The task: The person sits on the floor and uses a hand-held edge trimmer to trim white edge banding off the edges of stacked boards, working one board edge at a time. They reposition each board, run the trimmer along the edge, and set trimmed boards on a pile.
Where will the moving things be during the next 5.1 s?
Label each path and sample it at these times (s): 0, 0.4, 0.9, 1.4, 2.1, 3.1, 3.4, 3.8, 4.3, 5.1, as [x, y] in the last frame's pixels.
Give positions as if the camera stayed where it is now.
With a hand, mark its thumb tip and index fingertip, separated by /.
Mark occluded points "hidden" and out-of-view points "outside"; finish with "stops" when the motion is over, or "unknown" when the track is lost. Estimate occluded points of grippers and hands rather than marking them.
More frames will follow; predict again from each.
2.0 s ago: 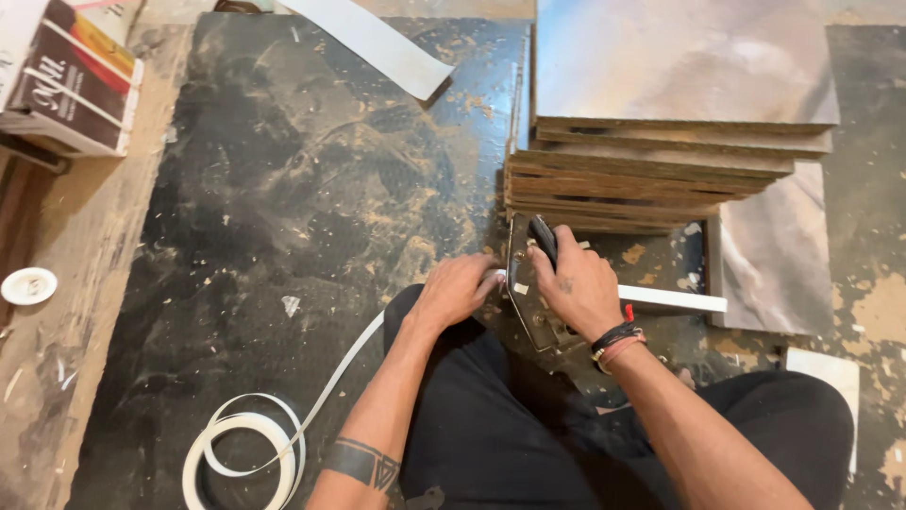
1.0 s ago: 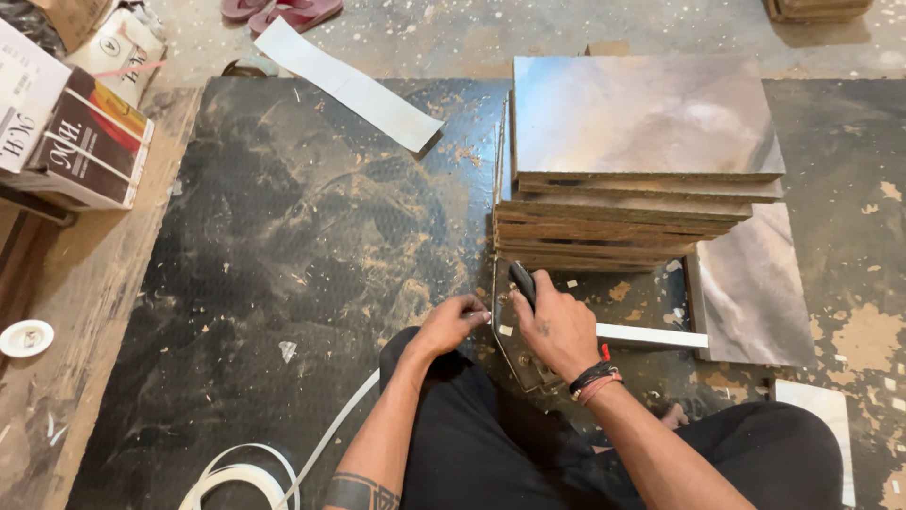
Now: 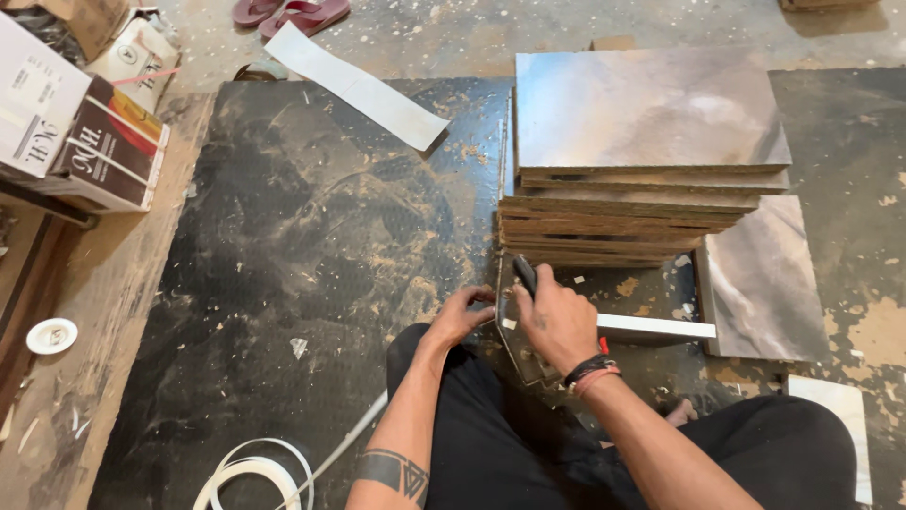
metal edge trimmer with black handle: [527, 326] [547, 335] [542, 330] [720, 343] outside [869, 435] stops
marble-patterned board with white banded edge: [609, 326] [635, 341] [626, 335] [587, 329] [564, 326] [585, 326] [594, 329] [614, 338] [588, 334] [616, 345]
coiled white edge banding strip: [347, 439] [346, 436] [355, 430] [362, 420] stops
left hand: [508, 305]/[504, 289] [507, 308]/[506, 303] [494, 305]/[503, 298] [501, 314]/[502, 303] [482, 311]/[482, 295] [497, 319]/[500, 304] [504, 322]/[506, 308] [505, 323]/[507, 309] [516, 326]/[515, 314] [614, 292]/[590, 301]
right hand: [519, 286]/[542, 282] [548, 303]/[571, 300] [540, 297]/[563, 294] [736, 302]/[760, 310] outside [672, 338]/[674, 322] [669, 302]/[668, 303] [516, 292]/[526, 288] [649, 318]/[652, 313] [654, 326]/[646, 315]

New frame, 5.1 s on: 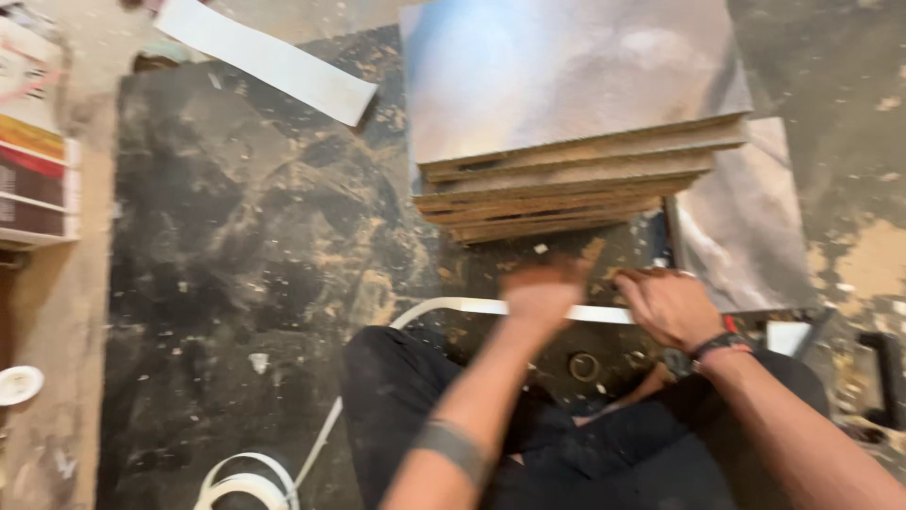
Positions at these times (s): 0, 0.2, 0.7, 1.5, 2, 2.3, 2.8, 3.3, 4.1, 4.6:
marble-patterned board with white banded edge: [587, 315] [549, 316] [551, 317] [574, 307] [577, 305] [569, 306] [606, 303] [619, 311] [549, 307] [543, 277]
coiled white edge banding strip: [323, 432] [323, 432] [323, 432] [323, 432] [323, 432] [323, 432] [323, 432] [323, 432] [323, 432] [295, 371]
left hand: [579, 260]/[557, 270] [509, 264]/[489, 266] [479, 259]/[471, 279] [485, 251]/[490, 276] [493, 250]/[497, 270] [494, 253]/[487, 272] [484, 251]/[480, 259] [623, 262]/[591, 236] [494, 257]/[487, 245] [496, 274]/[492, 246]
right hand: [624, 292]/[617, 278] [611, 290]/[622, 296] [575, 287]/[588, 274] [712, 296]/[698, 295] [702, 301]/[691, 305] [655, 276]/[649, 268] [515, 289]/[522, 250] [644, 285]/[639, 261] [564, 316]/[579, 260] [578, 289]/[584, 258]

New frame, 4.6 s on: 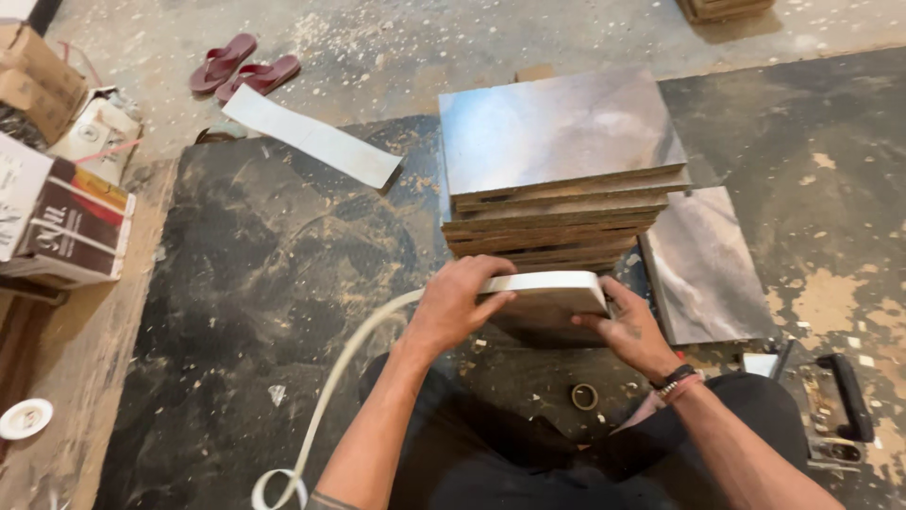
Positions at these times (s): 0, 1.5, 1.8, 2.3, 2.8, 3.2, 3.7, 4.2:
metal edge trimmer with black handle: [830, 405] [863, 398] [836, 336] [705, 287] [593, 295] [688, 290] [615, 297] [572, 300]
marble-patterned board with white banded edge: [545, 306] [589, 311] [590, 308] [584, 308] [554, 317] [582, 311] [563, 315] [539, 319]
coiled white edge banding strip: [337, 371] [355, 344] [349, 349] [334, 368] [329, 372] [329, 377] [330, 378] [330, 393]
left hand: [507, 298]/[504, 275] [532, 308]/[527, 290] [534, 297]/[529, 281] [541, 297]/[534, 281] [544, 306]/[536, 286] [545, 303]/[535, 287] [543, 305]/[534, 289] [531, 297]/[530, 300]
right hand: [575, 321]/[578, 296] [884, 337]/[878, 347] [880, 285]/[854, 286] [717, 225]/[713, 223] [592, 232]/[606, 225] [711, 230]/[717, 224] [629, 238]/[645, 229] [580, 238]/[598, 236]

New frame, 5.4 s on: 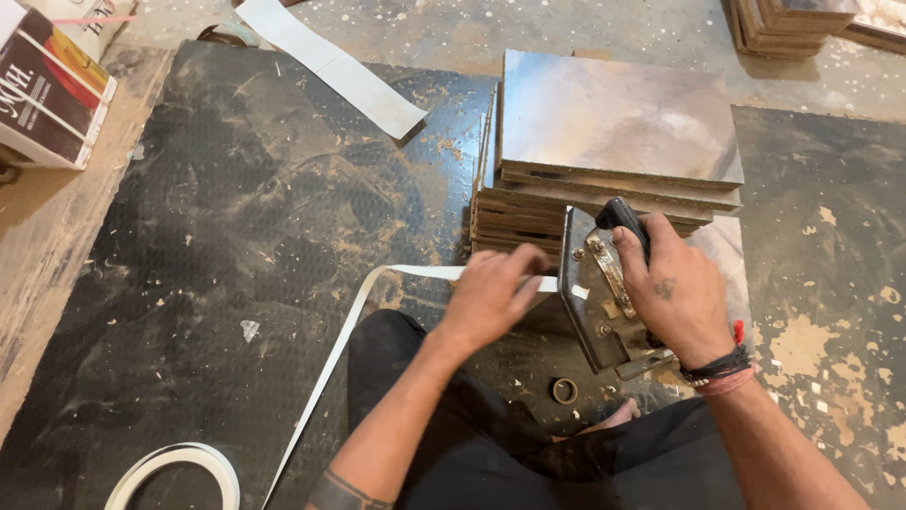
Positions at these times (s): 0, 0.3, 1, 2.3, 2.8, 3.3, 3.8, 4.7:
metal edge trimmer with black handle: [604, 290] [605, 291] [602, 288] [775, 438] [774, 441] [787, 443] stops
marble-patterned board with white banded edge: [549, 309] [554, 314] [545, 298] [597, 322] [587, 312] [583, 310] [608, 321] [617, 318]
coiled white edge banding strip: [344, 337] [316, 364] [370, 298] stops
left hand: [542, 279]/[541, 266] [500, 321]/[510, 285] [545, 315]/[537, 268] [545, 314]/[542, 294] [537, 305]/[533, 286] [562, 310]/[553, 283] [545, 328]/[557, 296] [543, 330]/[550, 297]
right hand: [621, 231]/[637, 231] [620, 230]/[634, 231] [614, 231]/[631, 235] [779, 407]/[786, 398] [785, 396]/[791, 389] [615, 270]/[619, 275] [465, 285]/[481, 241] [474, 314]/[472, 247]

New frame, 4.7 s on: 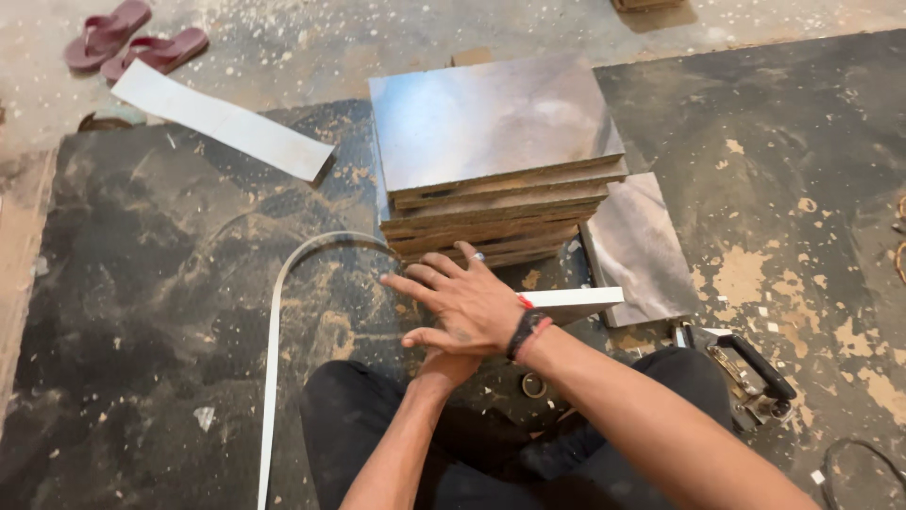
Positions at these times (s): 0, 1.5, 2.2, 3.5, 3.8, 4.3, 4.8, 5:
marble-patterned board with white banded edge: [555, 303] [639, 319] [698, 239] [650, 244] stops
left hand: [494, 332]/[493, 297] [585, 353]/[565, 336] [513, 446]/[513, 424] [512, 456]/[511, 446] stops
right hand: [410, 343]/[394, 276] [549, 404]/[553, 382] [689, 289]/[683, 282] [638, 304]/[640, 301] [637, 309]/[637, 306] [649, 297]/[644, 300] stops

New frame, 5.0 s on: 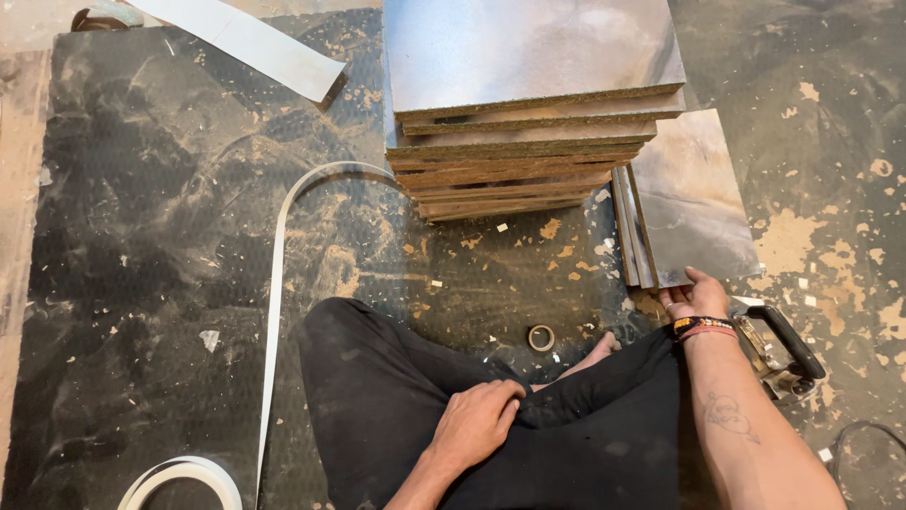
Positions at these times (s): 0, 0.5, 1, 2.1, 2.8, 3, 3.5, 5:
marble-patterned board with white banded edge: [691, 198] [689, 199] [713, 187] stops
coiled white edge banding strip: [272, 315] [272, 315] [272, 315] [310, 267] [512, 388] [451, 358] [333, 291] hidden
glossy marble-patterned board with raw edges: [534, 42] [534, 42] [534, 42] [534, 42] [534, 42] [534, 42] [534, 42] [608, 265]
left hand: [517, 403]/[518, 397] [516, 403]/[519, 399] [368, 287]/[373, 277] [313, 359]/[296, 348] [381, 401]/[378, 396] [243, 364]/[238, 357] [479, 397]/[469, 361] [429, 334]/[398, 264]
right hand: [686, 257]/[679, 259] [678, 260]/[678, 260] [666, 283]/[686, 274] [662, 297]/[674, 296] [486, 400]/[484, 372] [569, 366]/[570, 349] [490, 361]/[485, 349] [651, 314]/[672, 276]

